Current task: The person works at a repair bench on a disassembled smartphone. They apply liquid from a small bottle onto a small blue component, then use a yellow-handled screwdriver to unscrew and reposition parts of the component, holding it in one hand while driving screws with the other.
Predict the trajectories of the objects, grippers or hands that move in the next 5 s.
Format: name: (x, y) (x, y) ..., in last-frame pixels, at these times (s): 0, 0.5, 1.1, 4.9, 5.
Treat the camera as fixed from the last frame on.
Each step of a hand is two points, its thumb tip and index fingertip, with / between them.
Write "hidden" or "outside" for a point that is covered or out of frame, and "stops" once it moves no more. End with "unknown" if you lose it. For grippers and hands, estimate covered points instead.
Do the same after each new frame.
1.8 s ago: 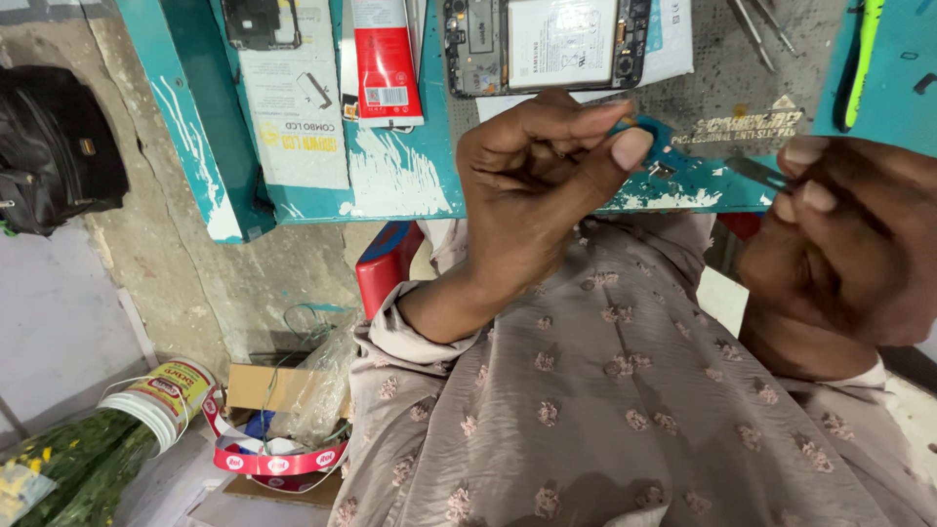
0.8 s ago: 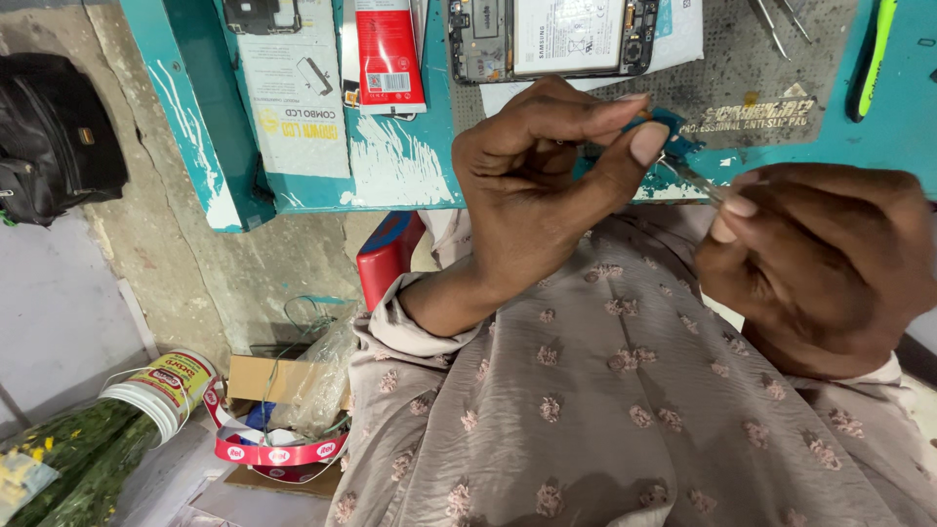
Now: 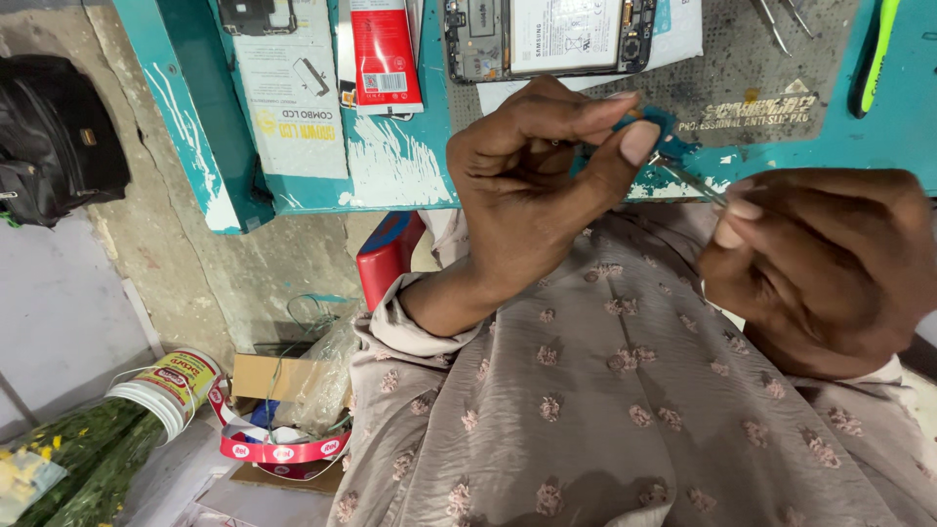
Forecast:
small blue circuit board: (659, 130) (672, 123) (608, 81) (697, 94) (697, 94)
thin metal blade: (694, 181) (765, 168) (836, 154) hidden hidden
left hand: (632, 142)/(617, 126) (623, 128)/(617, 106) (562, 87)/(577, 45) (693, 185)/(712, 170) (713, 186)/(737, 172)
right hand: (737, 209)/(732, 199) (872, 210)/(881, 192) (869, 192)/(885, 170) unknown

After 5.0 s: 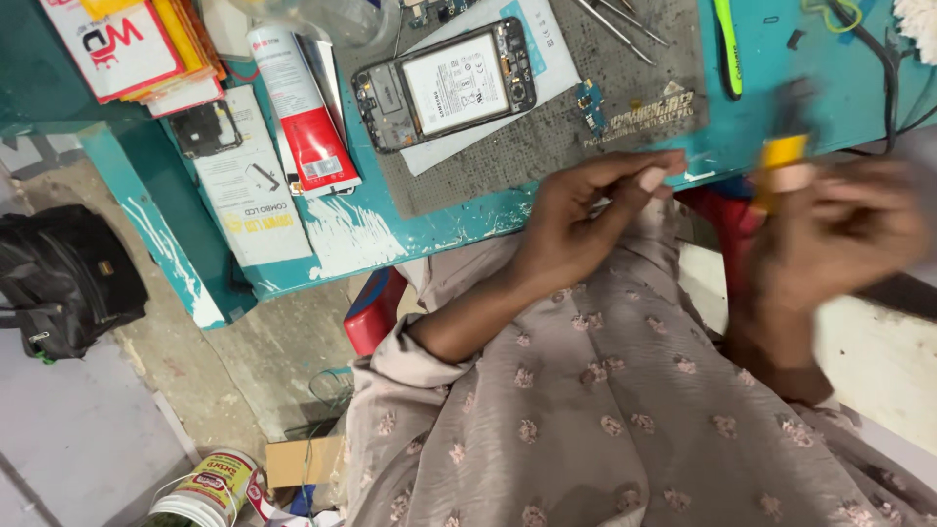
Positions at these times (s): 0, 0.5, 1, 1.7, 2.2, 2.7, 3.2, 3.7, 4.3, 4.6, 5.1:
thin metal blade: hidden (725, 148) (748, 140) (649, 197) (666, 188) (663, 186) (661, 186) (672, 186) (645, 197) (644, 195) (638, 201)
yellow-handled soldering iron: (783, 146) (578, 170) (573, 245) (565, 260) (563, 262) (562, 264) (562, 255) (558, 260) (555, 258) (553, 257) (562, 257)
left hand: (647, 185)/(666, 166) (573, 180)/(594, 175) (570, 259)/(570, 247) (561, 272)/(563, 242) (559, 274)/(559, 253) (558, 277)/(556, 252) (551, 279)/(559, 254) (554, 274)/(554, 242) (554, 268)/(545, 264) (549, 266)/(538, 267) (563, 269)/(555, 249)
right hand: (792, 158)/(823, 174) (719, 169)/(730, 163) (772, 164)/(777, 158) (671, 211)/(673, 202) (678, 208)/(678, 210) (670, 212)/(674, 215) (669, 213)/(667, 209) (668, 215)/(667, 206) (660, 215)/(661, 199) stops

